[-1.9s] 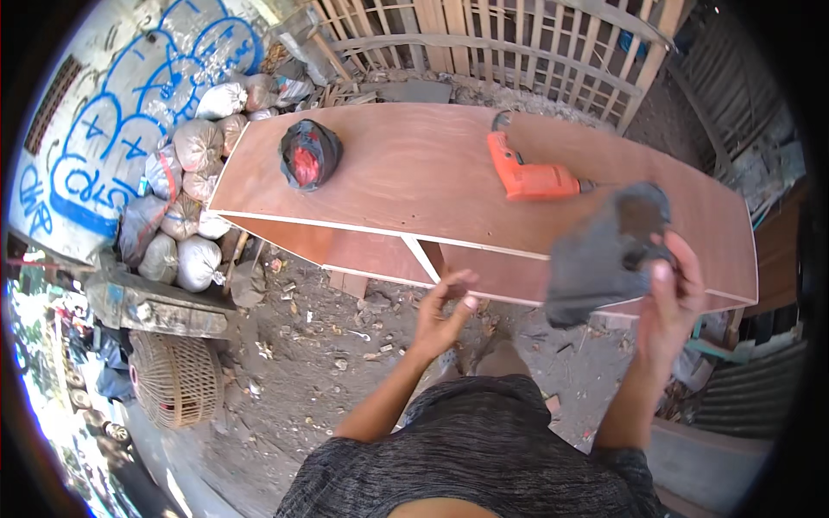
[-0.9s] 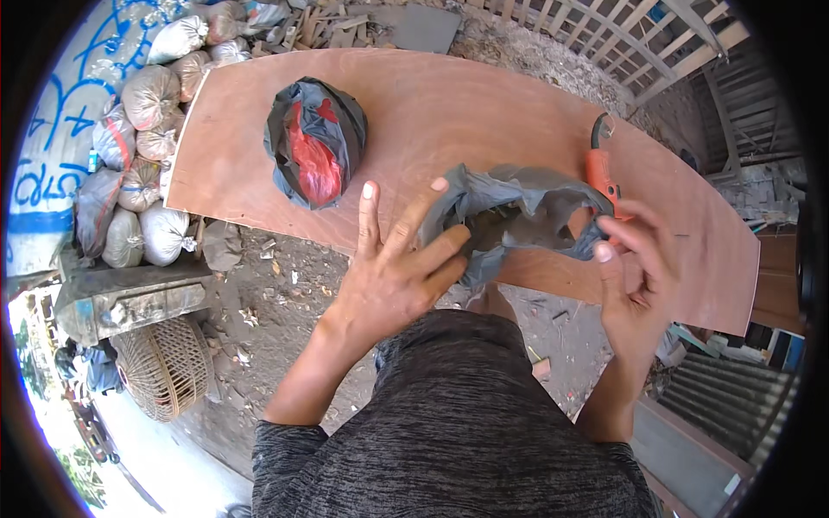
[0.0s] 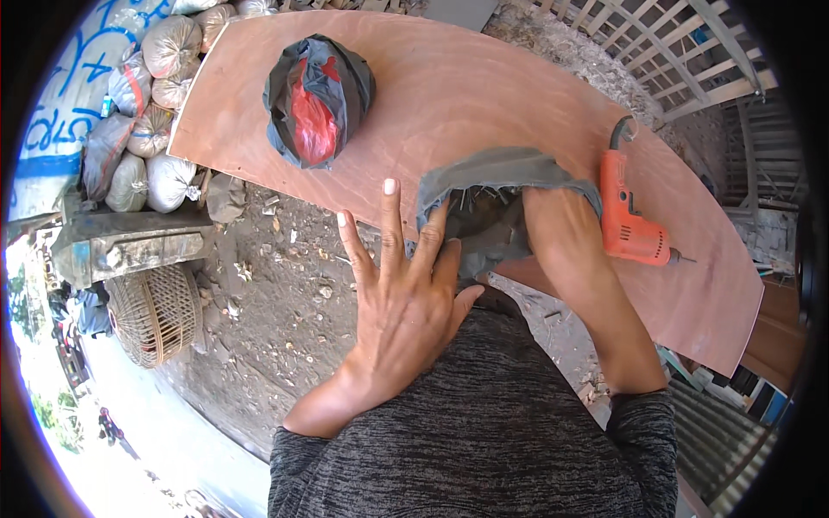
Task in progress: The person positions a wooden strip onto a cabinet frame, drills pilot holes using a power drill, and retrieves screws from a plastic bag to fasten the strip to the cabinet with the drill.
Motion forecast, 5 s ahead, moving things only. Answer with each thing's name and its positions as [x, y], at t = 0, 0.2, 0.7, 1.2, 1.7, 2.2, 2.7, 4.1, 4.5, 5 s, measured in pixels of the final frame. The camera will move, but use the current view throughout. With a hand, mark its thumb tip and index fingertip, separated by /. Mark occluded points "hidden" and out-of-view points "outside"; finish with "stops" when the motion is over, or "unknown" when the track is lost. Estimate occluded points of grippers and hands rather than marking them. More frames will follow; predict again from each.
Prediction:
small metal screw: hidden hidden hidden hidden hidden hidden hidden [584, 290] [545, 350] [524, 390]
left hand: [475, 292]/[452, 247] [481, 288]/[452, 243] [484, 295]/[460, 248] [484, 298]/[459, 240] [490, 296]/[468, 238] [495, 297]/[471, 236] [490, 292]/[463, 232] [485, 304]/[483, 276] [542, 359]/[546, 327] [525, 372]/[526, 363]
right hand: [533, 196]/[532, 191] [536, 192]/[536, 190] [546, 202]/[541, 197] [551, 207]/[545, 189] [542, 216]/[542, 211] [537, 210]/[536, 202] [501, 197]/[508, 187] [592, 296]/[591, 290] [550, 351]/[560, 347] [672, 308]/[680, 281]

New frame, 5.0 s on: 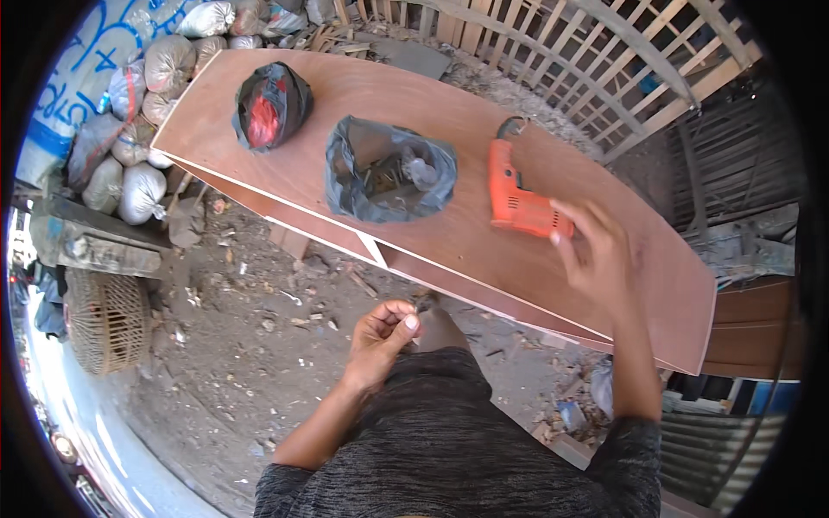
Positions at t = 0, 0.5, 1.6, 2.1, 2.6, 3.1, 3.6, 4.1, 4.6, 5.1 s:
orange power drill: [522, 207] [531, 211] [633, 238] [652, 330] [673, 295] [675, 282] [675, 284] [677, 301] [680, 292] [681, 299]
small metal screw: [416, 341] hidden hidden hidden hidden hidden hidden hidden [568, 315] [562, 322]
left hand: [413, 316]/[417, 313] [410, 360]/[411, 357] [432, 365]/[435, 359] [460, 342]/[467, 338] [536, 325]/[544, 312] [553, 326]/[558, 314] [559, 325]/[561, 314] [572, 320]/[576, 308] [574, 322]/[578, 304] [572, 330]/[576, 309]
right hand: [561, 239]/[558, 207] [528, 181]/[498, 187] [673, 267]/[661, 201] [670, 372]/[682, 314] [695, 324]/[690, 280] [698, 309]/[688, 269] [698, 308]/[687, 269] [687, 324]/[684, 285] [685, 320]/[680, 291] [685, 327]/[681, 298]

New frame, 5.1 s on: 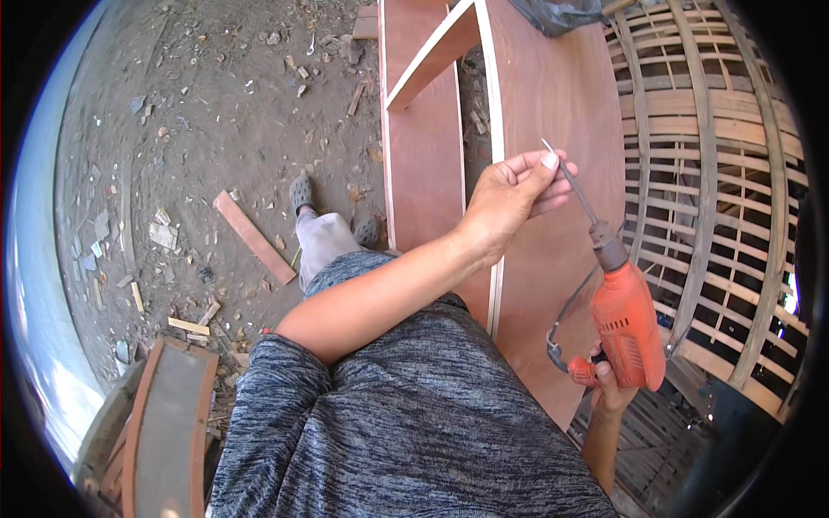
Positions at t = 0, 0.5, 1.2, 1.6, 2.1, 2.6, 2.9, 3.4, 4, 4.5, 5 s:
orange power drill: [627, 326] [636, 319] [621, 275] [567, 242] [572, 251] [572, 251] [572, 251] [572, 251] [572, 251] [569, 232] [593, 222]
small metal screw: [547, 145] [574, 164] [586, 141] hidden hidden hidden hidden hidden [355, 129] hidden hidden
left hand: [550, 158]/[564, 160] [480, 189]/[493, 203] [499, 196]/[498, 199] [356, 210]/[346, 197] [306, 250]/[289, 232] [289, 238]/[277, 216] [281, 238]/[270, 218] [290, 233]/[278, 213] [341, 131]/[352, 135] [500, 156]/[503, 162] [604, 235]/[600, 235]
right hand: [601, 365]/[618, 335] [611, 359]/[627, 327] [603, 304]/[631, 281] [565, 275]/[588, 250] [433, 172]/[440, 134] [377, 157]/[381, 157] [370, 158]/[372, 159] [369, 164]/[370, 162] [350, 134]/[359, 115] [560, 250]/[603, 233] [579, 239]/[614, 221]

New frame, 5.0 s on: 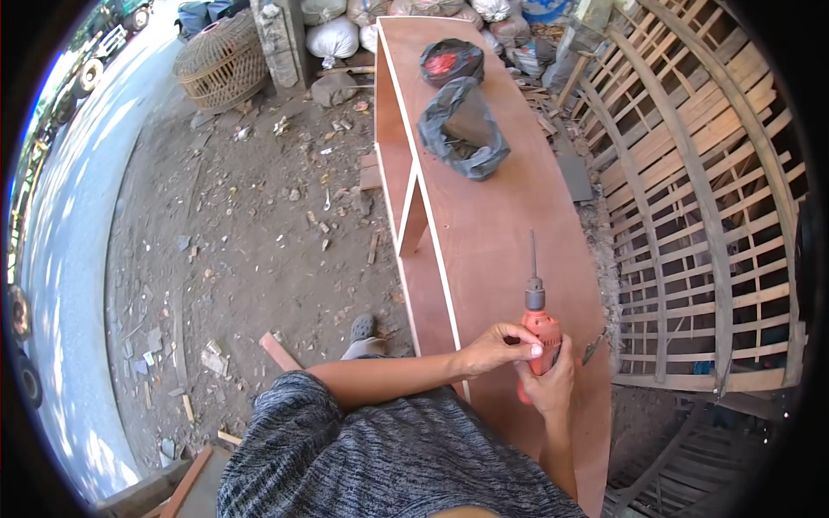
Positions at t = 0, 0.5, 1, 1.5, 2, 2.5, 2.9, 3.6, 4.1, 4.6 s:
orange power drill: [540, 341] [541, 363] [589, 387] [579, 388] [573, 396] [590, 396] [605, 385] [597, 380] stops
small metal screw: hidden hidden hidden [483, 286] [489, 285] [505, 272] [513, 271] [504, 278] stops
left hand: [537, 354]/[539, 353] [551, 338]/[556, 338] [480, 269]/[487, 271] [476, 278]/[481, 286] [483, 280]/[490, 279] [471, 291]/[484, 297] [446, 308]/[471, 316] [483, 318]/[487, 322] [479, 327]/[463, 319] [474, 334]/[453, 318]
right hand: [517, 363]/[556, 335] [529, 394]/[570, 361] [583, 421]/[602, 388] [574, 423]/[592, 390] [570, 429]/[589, 395] [581, 427]/[602, 395] [590, 416]/[596, 401] [584, 413]/[590, 397] stops

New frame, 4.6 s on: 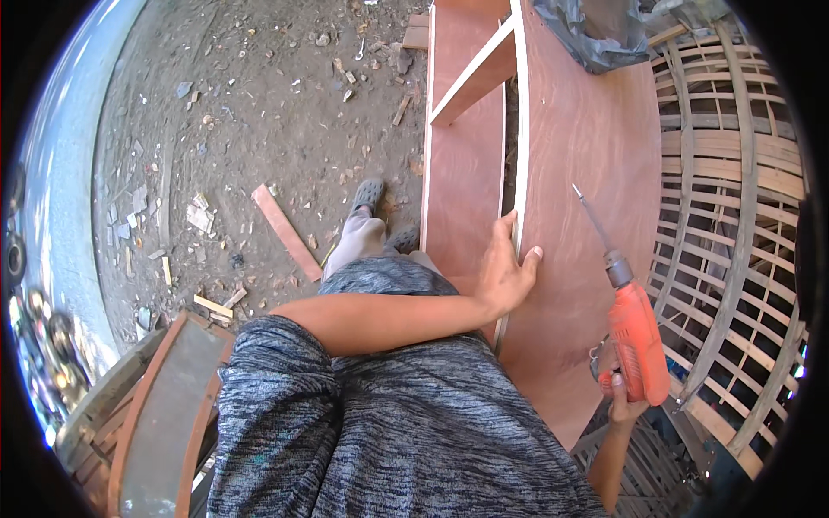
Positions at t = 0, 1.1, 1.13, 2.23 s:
left hand: [534, 245]/[510, 215] [545, 255]/[545, 250] stops

